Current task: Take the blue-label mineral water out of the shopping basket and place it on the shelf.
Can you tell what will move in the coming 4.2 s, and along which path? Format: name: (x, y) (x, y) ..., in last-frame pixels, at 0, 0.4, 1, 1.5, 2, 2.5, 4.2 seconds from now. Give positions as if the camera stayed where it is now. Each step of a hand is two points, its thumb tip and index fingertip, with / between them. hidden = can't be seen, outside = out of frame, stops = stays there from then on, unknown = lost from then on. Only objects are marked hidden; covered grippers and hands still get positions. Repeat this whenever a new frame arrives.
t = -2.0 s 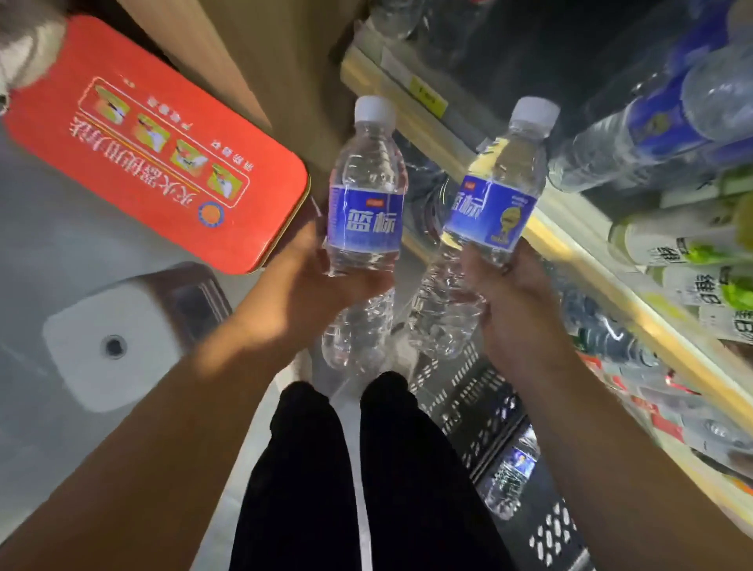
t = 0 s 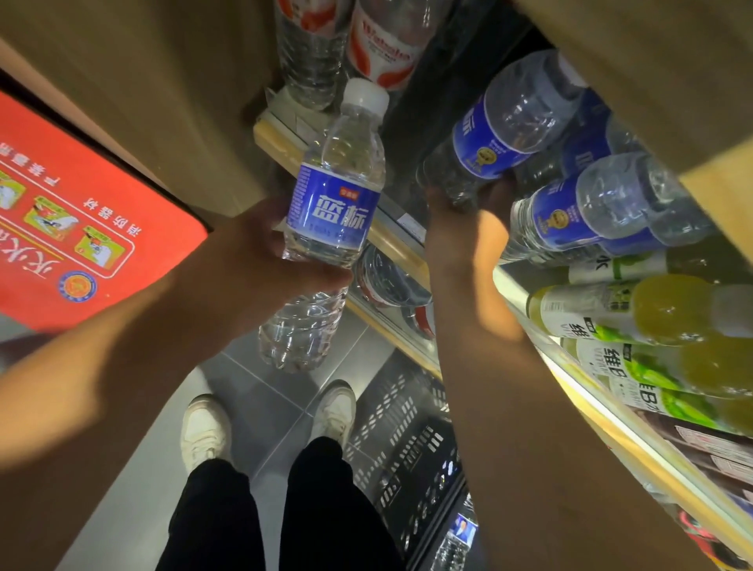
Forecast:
blue-label water bottle: (329, 224) (325, 226) (337, 221) (420, 194) (466, 154) (487, 137) (526, 145)
left hand: (363, 274)/(335, 215) (352, 275)/(332, 226) (358, 272)/(344, 223) (418, 259)/(420, 190) (453, 222)/(447, 156) (483, 200)/(471, 130) (508, 195)/(506, 113)

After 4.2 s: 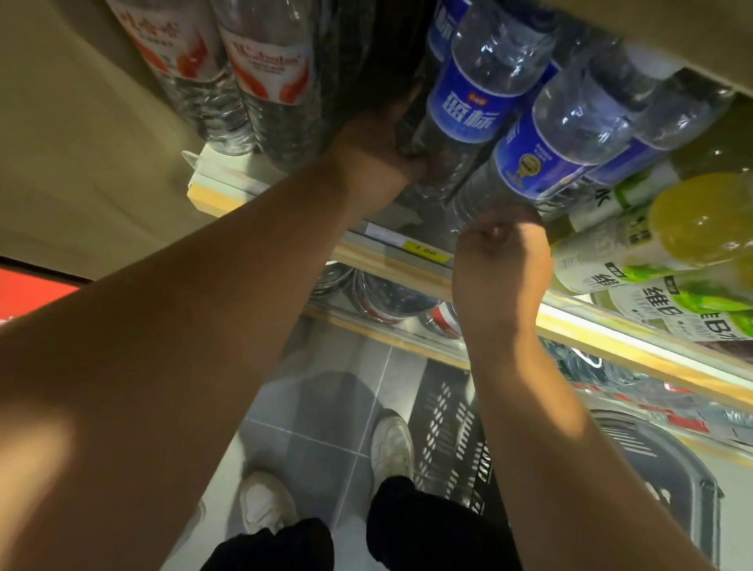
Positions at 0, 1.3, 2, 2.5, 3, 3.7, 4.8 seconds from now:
blue-label water bottle: (471, 104) (475, 132) stops
blue-label water bottle: hidden hidden (635, 570) (635, 570) (568, 536) (564, 539) outside
blue-label water bottle: hidden hidden (537, 491) (537, 491) (533, 485) (540, 478) outside
left hand: (468, 163)/(435, 80) (449, 477)/(500, 314) outside (638, 569)/(647, 521) (544, 488)/(534, 454) (549, 494)/(556, 451) outside
right hand: (465, 231)/(462, 220) (565, 501)/(640, 403) outside outside (555, 545)/(588, 547) (550, 549)/(573, 557) outside

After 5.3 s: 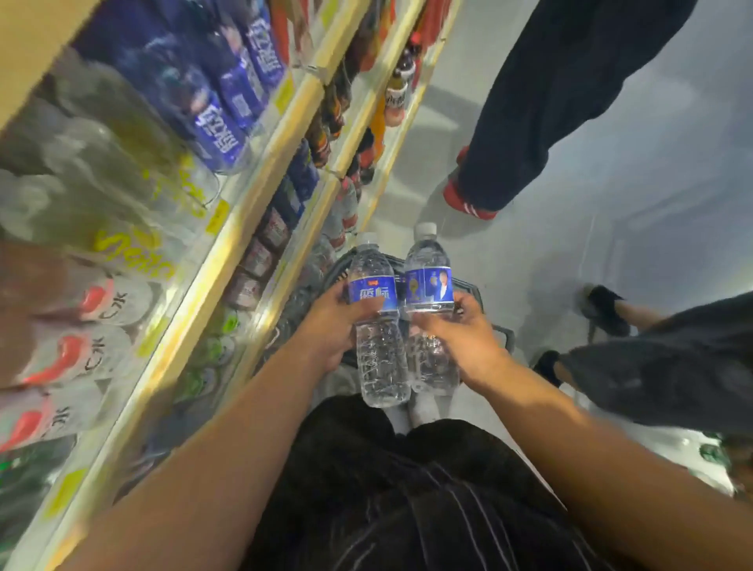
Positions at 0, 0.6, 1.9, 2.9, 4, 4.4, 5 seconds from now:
blue-label water bottle: (431, 308) (345, 405) outside (193, 531) (162, 456) (148, 447) (146, 436)
blue-label water bottle: (376, 320) (291, 452) outside (213, 570) (179, 507) stops
left hand: (383, 304)/(375, 290) (273, 441)/(252, 422) outside (206, 561)/(199, 565) (179, 496)/(167, 500) stops
right hand: (408, 319)/(429, 297) (329, 428)/(329, 375) outside (211, 529)/(201, 508) (181, 461)/(171, 430) (161, 455)/(156, 420) (163, 443)/(175, 414)

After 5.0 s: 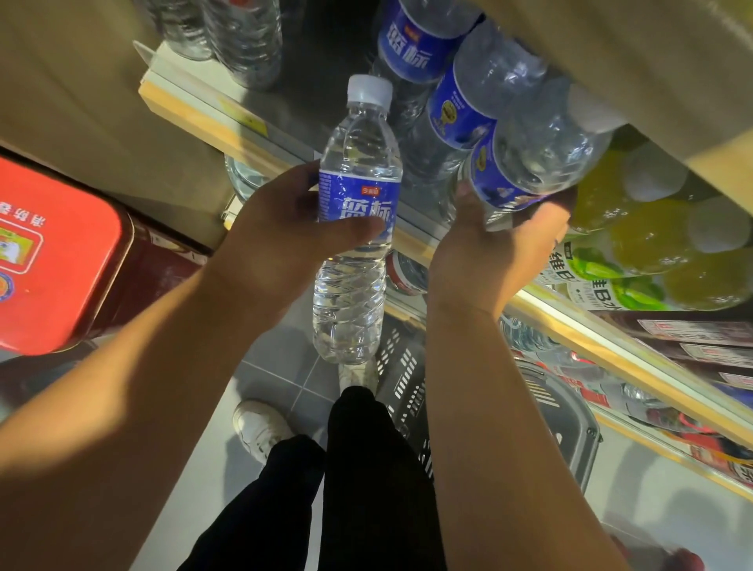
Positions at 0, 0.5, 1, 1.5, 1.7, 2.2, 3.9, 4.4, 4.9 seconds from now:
blue-label water bottle: (518, 162) (513, 165) (510, 162) (511, 156) (504, 142) stops
blue-label water bottle: (356, 221) (363, 231) (337, 237) (314, 238) (304, 228) (300, 144) (377, 60) (393, 67) (408, 73)
left hand: (376, 223)/(366, 188) (386, 231)/(372, 194) (374, 234)/(353, 194) (363, 232)/(347, 196) (359, 230)/(340, 192) (361, 160)/(343, 121) (406, 121)/(386, 22) unknown
right hand: (457, 180)/(494, 201) (452, 214)/(499, 217) (457, 197)/(482, 222) (468, 205)/(484, 216) (455, 223)/(465, 213) (303, 280)/(345, 205) unknown

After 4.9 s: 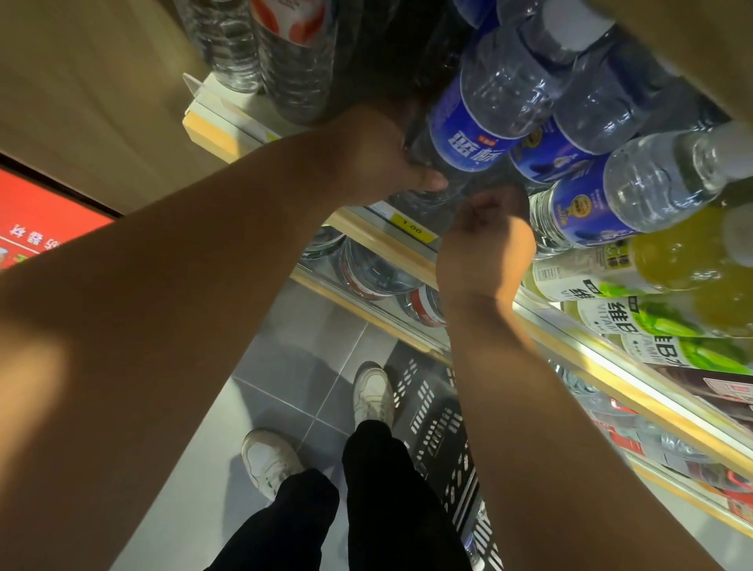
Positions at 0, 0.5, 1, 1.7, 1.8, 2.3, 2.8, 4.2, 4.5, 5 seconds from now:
blue-label water bottle: (482, 118) (491, 105) (491, 106) (472, 134) stops
blue-label water bottle: hidden hidden hidden hidden hidden hidden hidden (482, 561) (482, 561) (453, 530)
blue-label water bottle: hidden hidden hidden hidden hidden hidden hidden (540, 533) (540, 533) (503, 492)
left hand: (450, 177)/(450, 87) (452, 163)/(450, 84) (454, 159)/(447, 94) (336, 286)/(327, 199) (299, 346)/(287, 244) unknown
right hand: (475, 215)/(472, 202) (480, 210)/(479, 189) (485, 214)/(478, 198) (427, 340)/(457, 278) (397, 401)/(437, 306) outside/(748, 474) unknown

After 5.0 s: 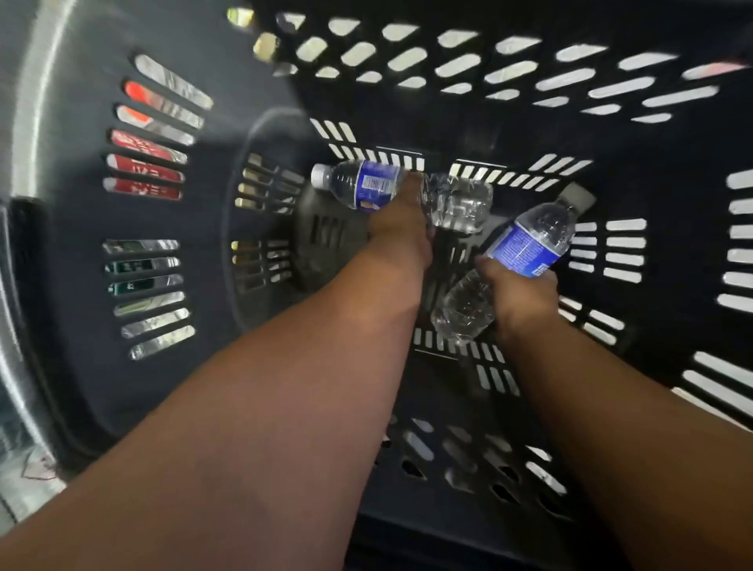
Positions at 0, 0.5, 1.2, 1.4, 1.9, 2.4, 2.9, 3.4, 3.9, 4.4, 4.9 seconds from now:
blue-label water bottle: (513, 261) (534, 299) hidden hidden hidden hidden hidden hidden hidden hidden hidden
blue-label water bottle: (402, 192) (363, 221) hidden hidden hidden hidden hidden hidden hidden hidden hidden
left hand: (426, 170)/(426, 197) (407, 183)/(401, 212) unknown
right hand: (476, 256)/(505, 258) (477, 290)/(516, 277) unknown

